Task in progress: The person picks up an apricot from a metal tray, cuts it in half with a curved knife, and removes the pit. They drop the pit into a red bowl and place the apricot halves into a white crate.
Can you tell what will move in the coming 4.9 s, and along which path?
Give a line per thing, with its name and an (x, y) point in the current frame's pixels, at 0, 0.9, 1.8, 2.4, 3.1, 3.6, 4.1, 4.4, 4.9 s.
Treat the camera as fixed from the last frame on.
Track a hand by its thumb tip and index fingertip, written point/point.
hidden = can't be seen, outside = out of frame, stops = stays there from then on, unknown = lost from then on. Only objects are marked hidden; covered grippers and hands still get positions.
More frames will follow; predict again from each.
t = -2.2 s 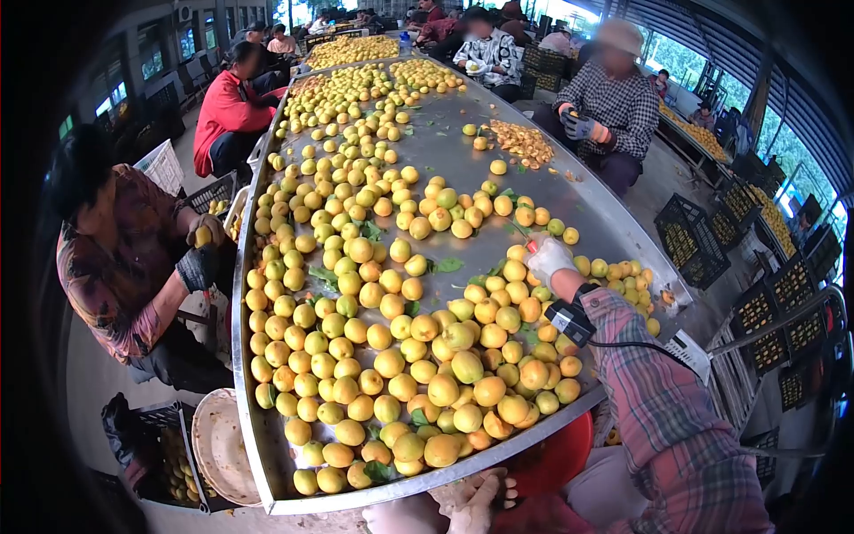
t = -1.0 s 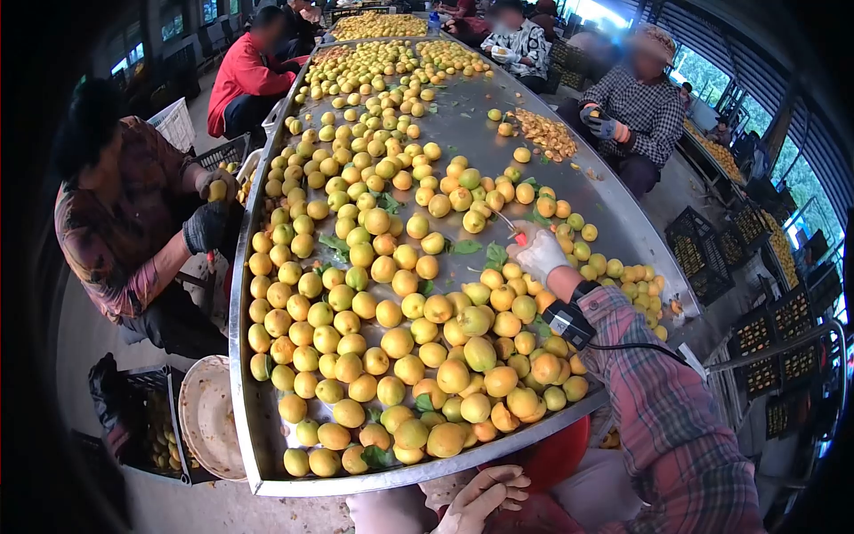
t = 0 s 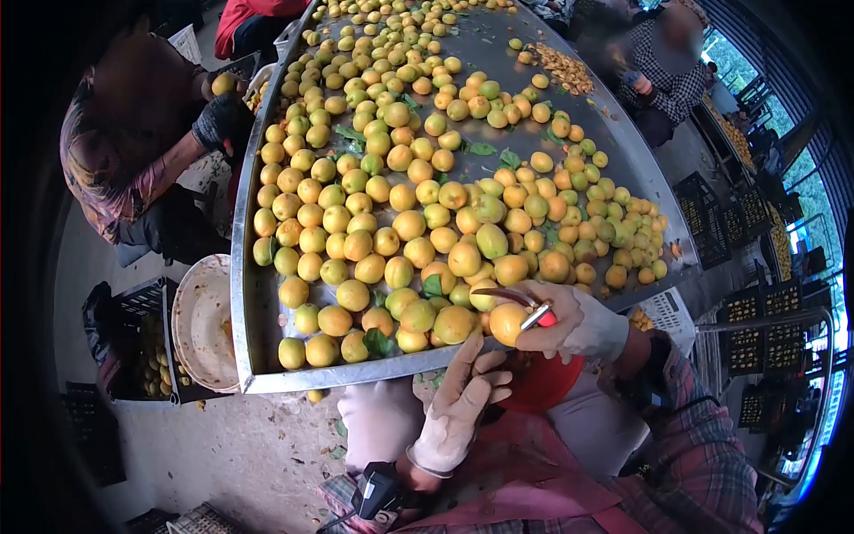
curved knife with red handle: (531, 307) (567, 459) (571, 477) (565, 474) (549, 484) (549, 487) (559, 489) stops
yellow-orange apricot: (510, 323) (533, 480) (545, 500) (526, 485) (522, 480) (529, 485) (538, 491) stops
left hand: (483, 382)/(481, 343) (524, 501)/(543, 455) outside/(550, 471) (536, 511)/(525, 452) (514, 503)/(523, 447) (541, 519)/(530, 452) (562, 529)/(543, 465) stops
right hand: (517, 341)/(504, 296) (559, 482)/(554, 450) (563, 496)/(562, 462) (581, 477)/(541, 458) (544, 501)/(561, 458) (546, 502)/(558, 457) (546, 502)/(567, 461) (547, 502)/(570, 463) (545, 501)/(563, 461)

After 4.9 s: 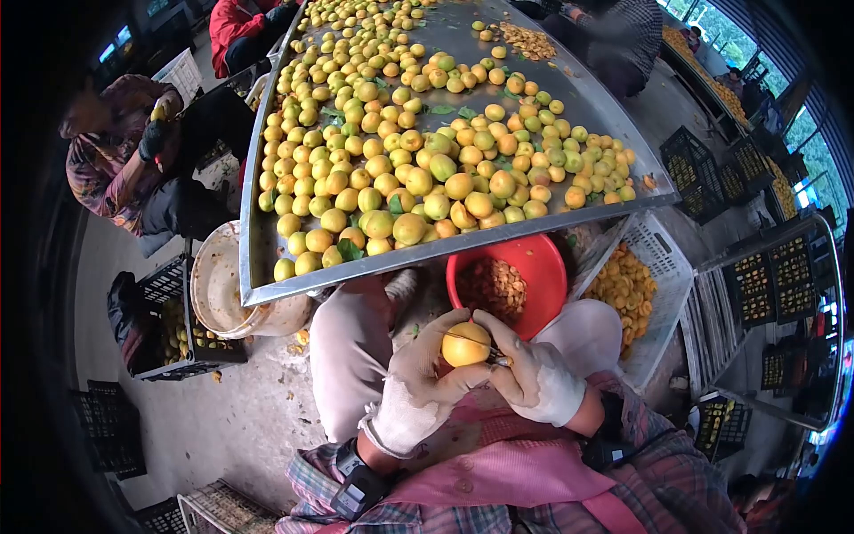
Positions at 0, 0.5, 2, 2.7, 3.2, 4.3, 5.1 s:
curved knife with red handle: (495, 354) (490, 351) (493, 377) (510, 409) (522, 397) (559, 311) (519, 345)
yellow-orange apricot: (466, 344) (460, 337) (473, 366) (486, 398) (501, 386) (484, 337) (456, 339)
left hand: (484, 366)/(471, 318) (488, 361)/(457, 318) (501, 380)/(477, 352) (503, 417)/(491, 384) (501, 413)/(497, 375) (490, 355)/(485, 308) (463, 345)/(460, 319)
right hand: (486, 373)/(487, 310) (481, 369)/(484, 308) (477, 399)/(456, 340) (486, 423)/(462, 372) (501, 410)/(485, 367) (540, 318)/(563, 266) (495, 360)/(499, 309)

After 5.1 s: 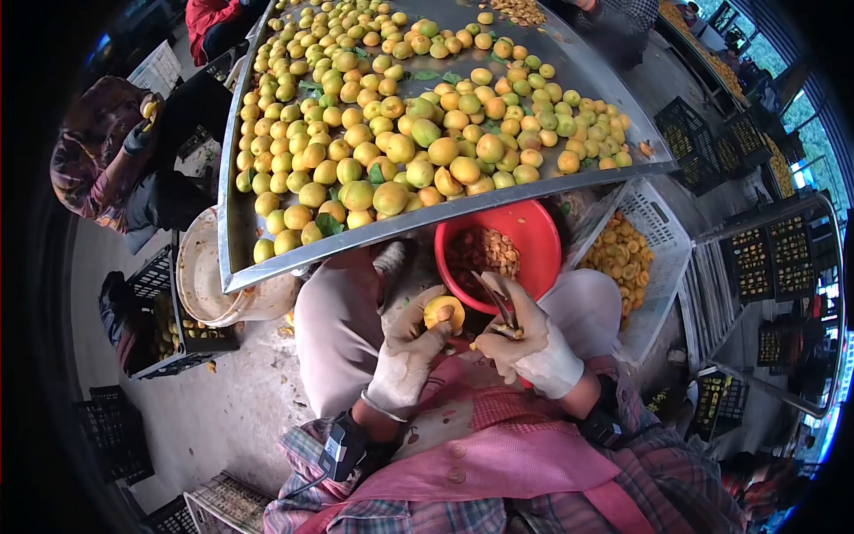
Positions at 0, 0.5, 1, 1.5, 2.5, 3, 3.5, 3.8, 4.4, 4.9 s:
curved knife with red handle: (511, 320) (604, 291) (564, 315) (505, 306) (511, 298) (454, 384) (461, 301) (466, 296) (481, 284) (683, 259)
yellow-orange apricot: (443, 315) (447, 328) (452, 335) (454, 361) (466, 372) (449, 339) (433, 304) (438, 305) (462, 301) hidden
brown apricot pit: (444, 314) (448, 332) (455, 340) hidden hidden hidden hidden hidden hidden hidden
left hand: (450, 322)/(447, 293) (475, 340)/(462, 319) (484, 343)/(469, 324) (490, 371)/(482, 341) (467, 352)/(487, 343) (398, 350)/(397, 366) (437, 313)/(441, 286) (427, 300)/(442, 286) (447, 297)/(460, 275) (443, 295)/(464, 290)
right hand: (485, 338)/(489, 281) (555, 287)/(542, 272) (484, 323)/(488, 285) (446, 339)/(428, 322) (448, 314)/(442, 318) (421, 402)/(415, 387) (443, 327)/(434, 313) (451, 323)/(439, 303) (466, 309)/(455, 289) (664, 261)/(672, 246)

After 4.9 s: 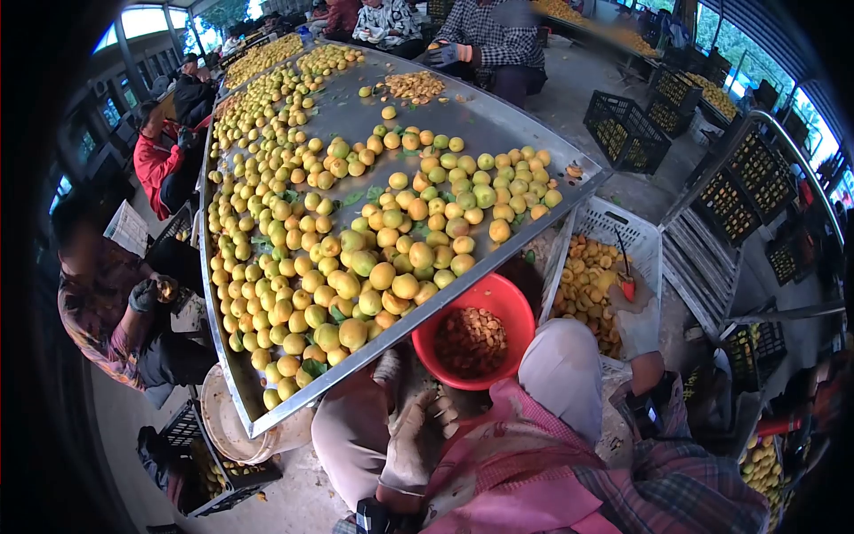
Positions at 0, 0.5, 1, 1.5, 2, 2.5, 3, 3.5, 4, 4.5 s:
curved knife with red handle: (627, 278) (528, 221) (506, 198) (494, 199) (464, 226) (406, 366) (421, 403) (431, 420) (417, 410) (415, 423)
yellow apricot: (503, 212) (503, 212) (503, 212) (491, 215) (452, 282) (385, 395) (395, 420) (405, 437) (394, 434) (390, 431)
left hand: (412, 404)/(432, 392) (411, 400)/(431, 391) (406, 391)/(426, 382) (407, 385)/(427, 378) (408, 389)/(423, 378) (371, 404)/(384, 375) (377, 432)/(397, 396) (392, 458)/(413, 410) (387, 459)/(393, 409) (382, 451)/(390, 406)
right hand: (608, 290)/(613, 270) (520, 235)/(521, 234) (506, 216)/(507, 211) (489, 223)/(496, 201) (463, 265)/(447, 233) (403, 389)/(390, 368) (421, 419)/(408, 397) (429, 435)/(414, 401) (419, 429)/(402, 392) (423, 409)/(452, 451)

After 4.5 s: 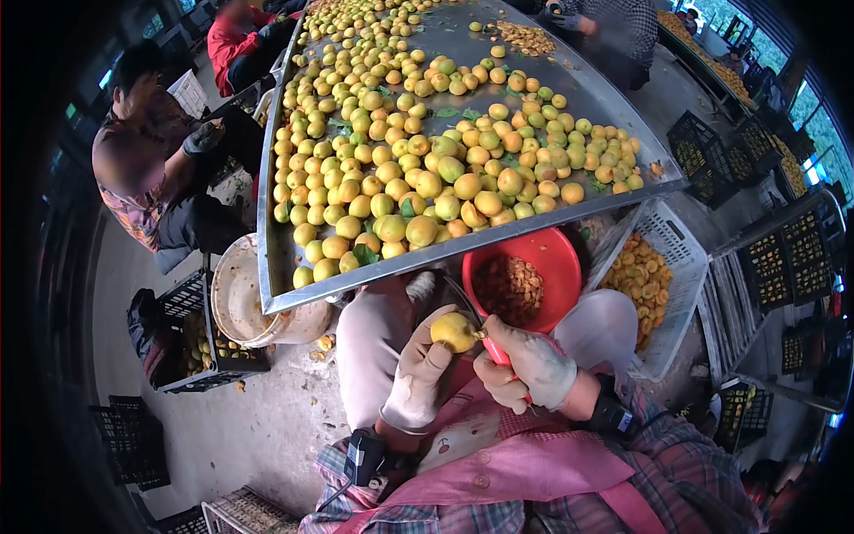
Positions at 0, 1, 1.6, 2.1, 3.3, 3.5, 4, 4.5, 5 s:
left hand: (442, 351)/(454, 308) (449, 349)/(471, 322) (444, 347)/(468, 323) (445, 353)/(463, 317) (463, 343)/(481, 322) (465, 334)/(486, 309) (477, 343)/(465, 318) (472, 337)/(459, 314) (483, 348)/(451, 312)
right hand: (497, 317)/(508, 373) (486, 362)/(484, 314) (482, 364)/(481, 306) (482, 361)/(475, 312) (474, 356)/(476, 314) (474, 357)/(475, 313) (481, 356)/(479, 304) stops

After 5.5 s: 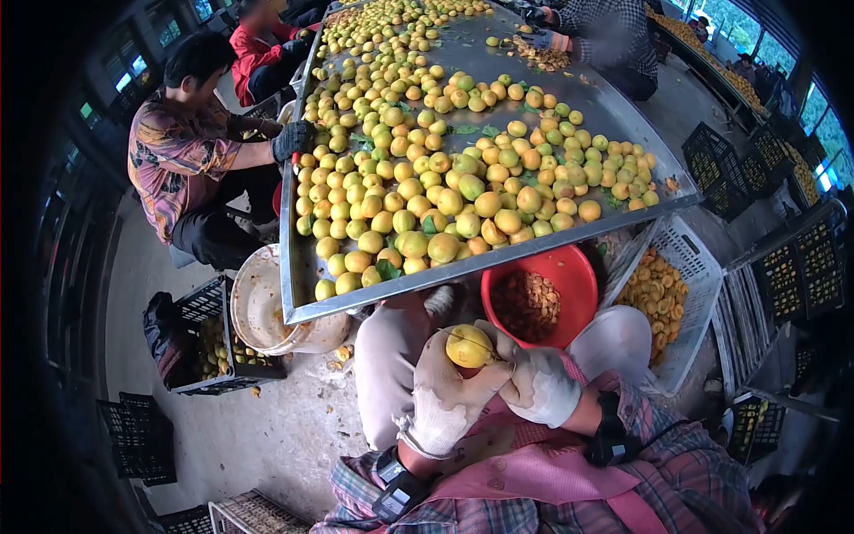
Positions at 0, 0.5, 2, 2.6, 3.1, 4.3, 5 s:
curved knife with red handle: (500, 358) (504, 380) (508, 373) (502, 362) (498, 364) (490, 368) (490, 369)
yellow apricot: (468, 346) (477, 365) (479, 362) (467, 348) (468, 353) (462, 353) (462, 358)
left hand: (503, 365)/(478, 342) (502, 370)/(487, 353) (502, 382)/(477, 341) (487, 366)/(466, 326) (492, 369)/(470, 330) (480, 365)/(461, 337) (483, 364)/(468, 346)
right hand: (496, 375)/(489, 326) (492, 393)/(471, 335) (498, 390)/(496, 331) (494, 381)/(492, 322) (488, 381)/(483, 318) (485, 379)/(477, 323) (484, 379)/(474, 336)

